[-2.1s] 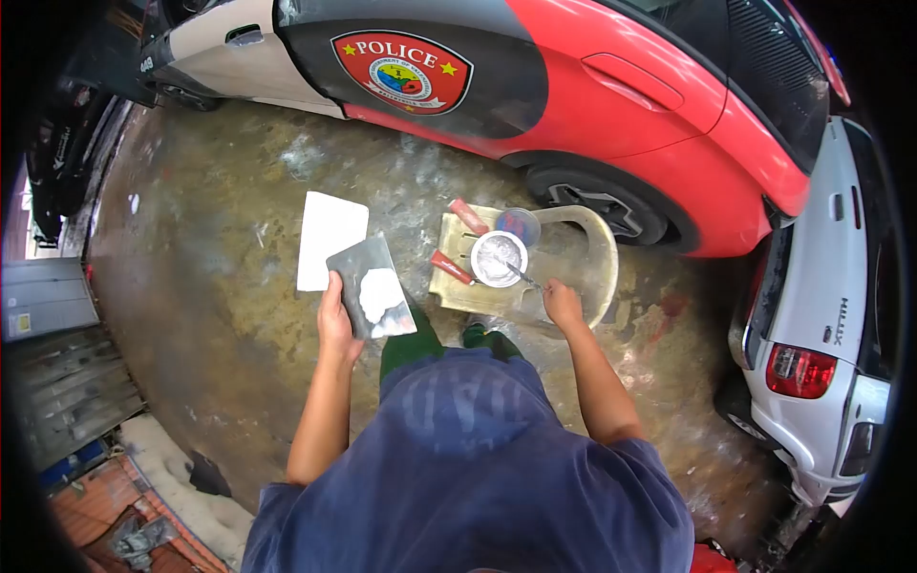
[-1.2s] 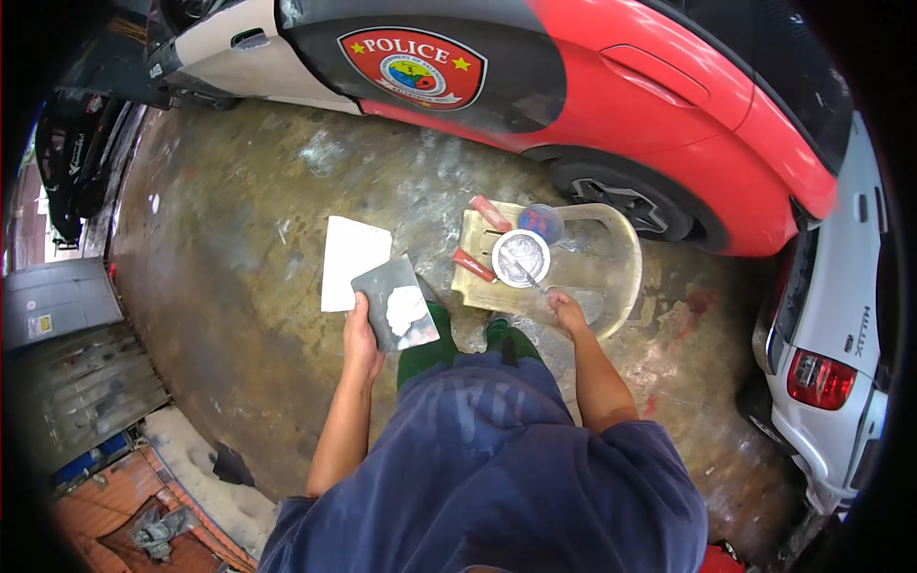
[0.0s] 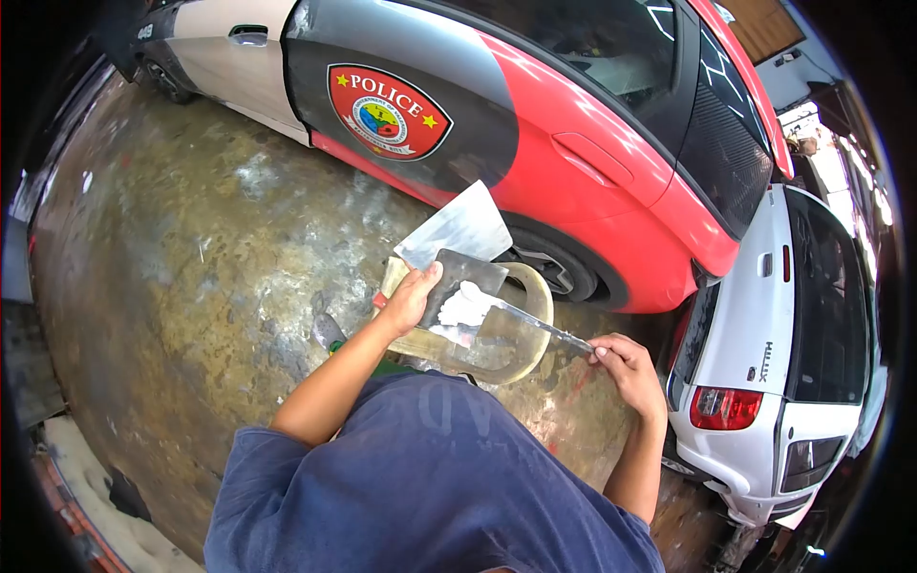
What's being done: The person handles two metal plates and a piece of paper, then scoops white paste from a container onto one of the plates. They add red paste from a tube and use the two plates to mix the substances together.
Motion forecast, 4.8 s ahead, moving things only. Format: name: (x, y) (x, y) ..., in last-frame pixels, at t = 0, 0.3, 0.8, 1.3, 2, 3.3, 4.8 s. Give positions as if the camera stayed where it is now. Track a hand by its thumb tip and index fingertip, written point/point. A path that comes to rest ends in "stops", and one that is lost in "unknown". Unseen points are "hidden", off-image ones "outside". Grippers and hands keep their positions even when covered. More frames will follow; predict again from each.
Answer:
grey metal mixing plate with white paste: (463, 298) (464, 301) (454, 308) (442, 306) (337, 331) (308, 419) (254, 499)
shiny whitish metal spreader plate: (458, 229) (454, 220) (452, 234) (432, 237) (303, 287) (270, 403) (210, 468)
long thin metal scooping stick: (537, 324) (541, 311) (548, 319) (539, 317) (459, 325) (465, 332) hidden
red hardener tube: (381, 301) (381, 301) (381, 301) (381, 301) (381, 301) (373, 315) (324, 487)
left hand: (435, 264)/(454, 272) (428, 257)/(451, 261) (431, 261)/(458, 271) (417, 269)/(440, 275) (302, 315)/(321, 309) (274, 421)/(290, 413) (218, 490)/(236, 478)
right hand: (601, 350)/(590, 347) (616, 347)/(614, 331) (627, 369)/(615, 347) (629, 376)/(623, 357) (481, 335)/(480, 330) (379, 324)/(384, 318) (325, 487)/(318, 480)

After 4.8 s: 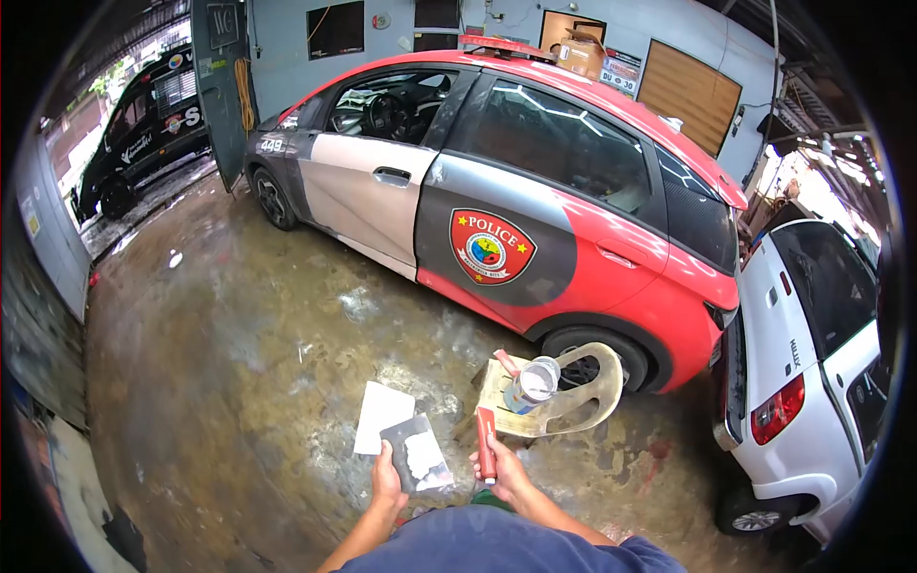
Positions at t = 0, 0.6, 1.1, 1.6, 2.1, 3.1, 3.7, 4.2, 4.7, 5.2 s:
red hardener tube: (486, 446) (506, 450) (488, 449) (490, 450) (494, 453) (489, 451) (487, 450) (497, 443) (488, 434) (477, 448)
right hand: (491, 437)/(479, 444) (504, 440)/(489, 447) (497, 440)/(478, 445) (505, 440)/(478, 446) (505, 443)/(486, 446) (499, 443)/(485, 447) (498, 443)/(484, 447) (503, 431)/(492, 432) (505, 431)/(493, 431) (521, 425)/(506, 424)

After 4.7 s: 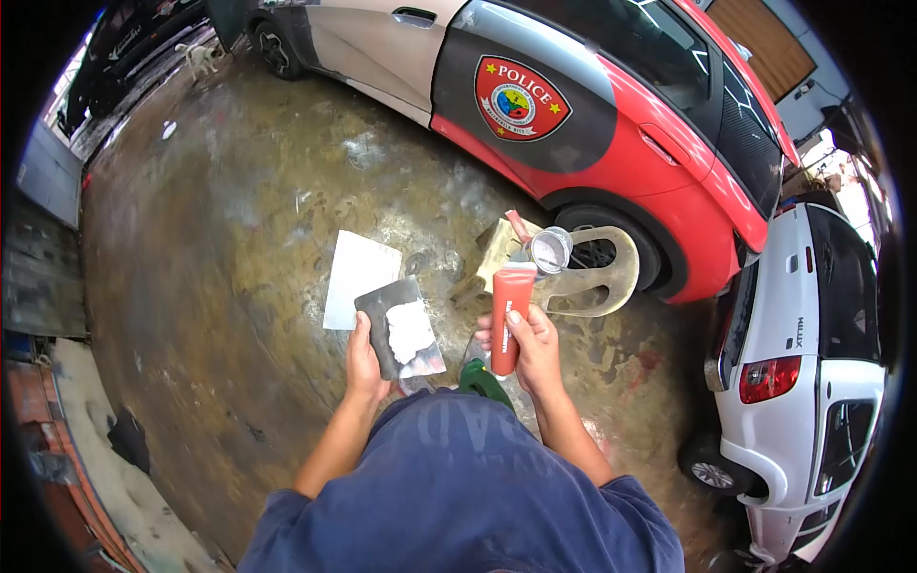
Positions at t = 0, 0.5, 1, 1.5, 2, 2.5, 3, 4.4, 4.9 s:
grey metal mixing plate with white paste: (398, 329) (414, 331) (436, 339) (438, 339) (431, 342) (427, 342) (429, 342) (425, 345) (434, 342)
shiny whitish metal spreader plate: (360, 278) (378, 272) (416, 278) (431, 276) (425, 277) (420, 276) (421, 277) (423, 280) (417, 272)
red hardener tube: (509, 319) (519, 338) (497, 343) (480, 321) (475, 322) (470, 322) (469, 321) (462, 318) (460, 311)
left hand: (359, 311)/(387, 301) (376, 306)/(404, 303) (403, 313)/(422, 339) (415, 312)/(413, 349) (412, 312)/(407, 353) (411, 312)/(404, 355) (412, 315)/(404, 354) (416, 317)/(403, 355) (410, 314)/(419, 346)
right hand: (517, 307)/(501, 303) (539, 303)/(519, 298) (488, 306)/(478, 316) (472, 328)/(478, 325) (468, 326)/(475, 326) (466, 327)/(470, 328) (467, 328)/(476, 329) (468, 321)/(479, 320) (468, 316)/(480, 315)

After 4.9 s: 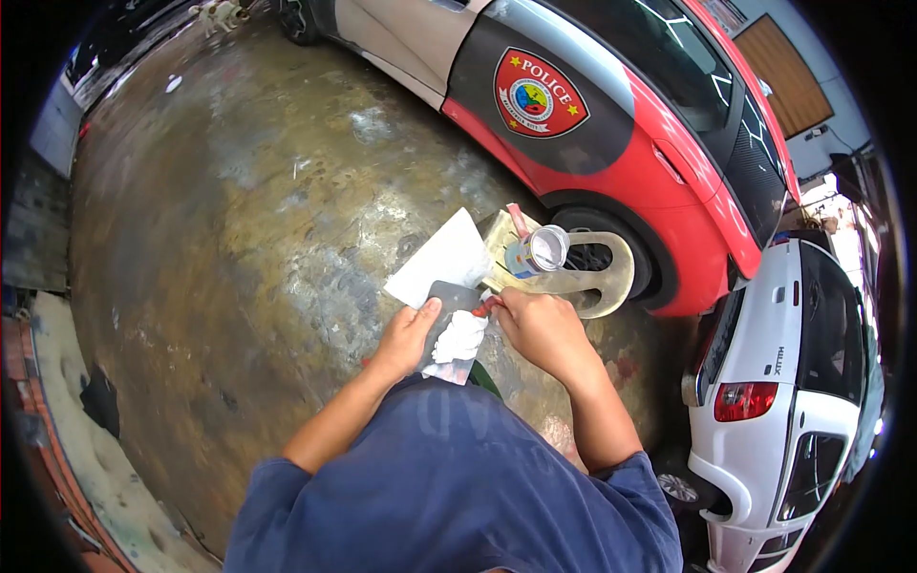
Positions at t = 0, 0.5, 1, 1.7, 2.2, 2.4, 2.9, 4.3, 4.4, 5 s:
grey metal mixing plate with white paste: (451, 331) (445, 321) (414, 279) (431, 245) (425, 230) (422, 211) (342, 174) (197, 53) (196, 43) (229, 2)
shiny whitish metal spreader plate: (441, 258) (424, 253) (384, 227) (392, 222) (385, 213) (381, 193) (298, 154) (239, 17) (257, 10) outside
red hardener tube: (491, 304) (568, 327) (537, 290) (480, 240) (483, 252) (488, 245) stops
left hand: (430, 300)/(434, 333) (419, 296)/(431, 304) (385, 258)/(398, 261) (404, 228)/(405, 238) (397, 215)/(399, 229) (396, 197)/(399, 211) (308, 171)/(318, 171) (180, 52)/(199, 51) (180, 43)/(196, 42) outside/(232, 1)
right hand: (501, 310)/(510, 310) (567, 306)/(558, 299) (540, 276)/(534, 275) (481, 238)/(477, 238) (483, 249)/(485, 247) (483, 253)/(484, 249) (475, 268)/(469, 271) (254, 3)/(248, 10) (265, 1)/(260, 6) outside

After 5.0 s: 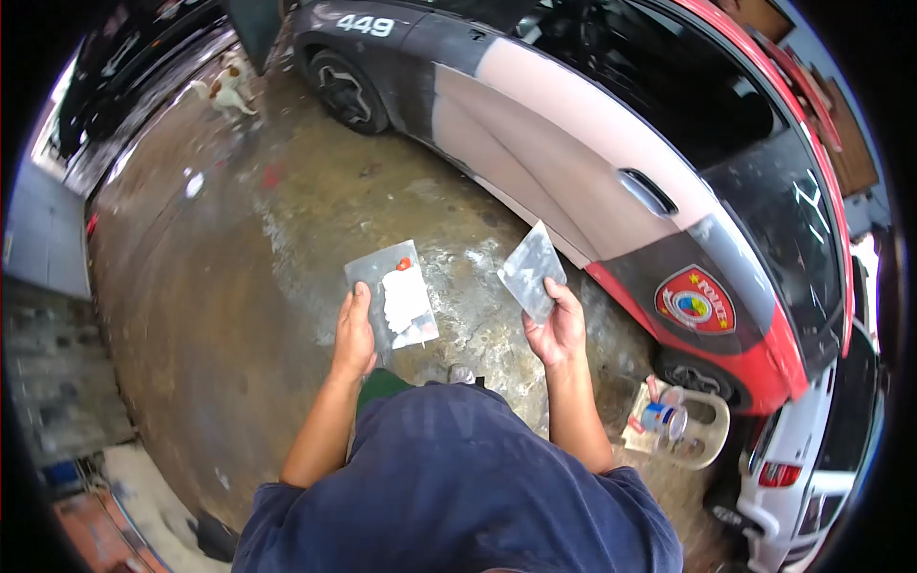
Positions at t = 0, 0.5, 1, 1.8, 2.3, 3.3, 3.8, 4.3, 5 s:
grey metal mixing plate with white paste: (391, 295) (359, 293) (352, 276) (314, 307) (311, 308) (303, 278) (301, 284) (300, 270) (290, 296)
shiny whitish metal spreader plate: (533, 271) (409, 276) (355, 320) (410, 332) (347, 331) (329, 325) (314, 310) (273, 338) (333, 325)
left hand: (360, 282)/(382, 273) (345, 263)/(361, 281) (346, 251)/(361, 260) (305, 281)/(324, 281) (298, 280)/(321, 273) (288, 256)/(306, 251) (295, 272)/(321, 253) (286, 248)/(304, 244) (284, 274)/(308, 258)
right hand: (553, 286)/(540, 264) (425, 310)/(392, 278) (355, 350)/(334, 323) (425, 368)/(392, 329) (352, 366)/(321, 334) (336, 356)/(312, 327) (312, 344)/(297, 317) (281, 368)/(249, 335) (338, 360)/(314, 329)

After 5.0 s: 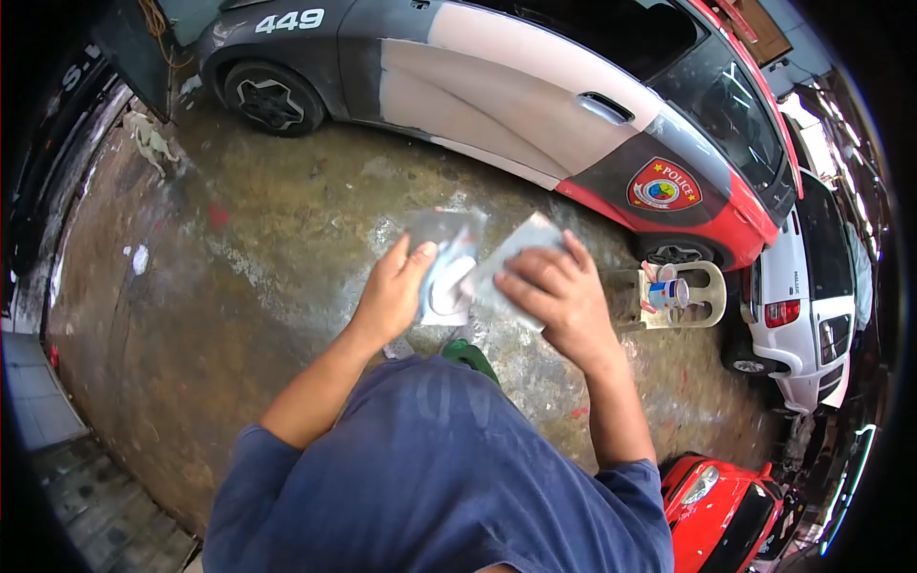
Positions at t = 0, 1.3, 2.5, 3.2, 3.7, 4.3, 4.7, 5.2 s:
grey metal mixing plate with white paste: (440, 268) (448, 257) (446, 258) (457, 228) (451, 263) (475, 285) (504, 247) (567, 363)
shiny whitish metal spreader plate: (519, 269) (502, 277) (523, 284) (476, 309) (532, 264) (533, 264) (507, 341) (610, 377)
left hand: (431, 247)/(440, 226) (429, 240)/(440, 231) (426, 240)/(435, 232) (444, 217)/(443, 189) (429, 240)/(440, 229) (466, 254)/(476, 226) (495, 232)/(496, 228) (560, 335)/(570, 330)
right hand: (530, 299)/(503, 280) (517, 310)/(490, 288) (526, 308)/(503, 288) (484, 341)/(459, 323) (542, 285)/(521, 257) (538, 300)/(515, 277) (513, 368)/(497, 348) (610, 396)/(608, 371)

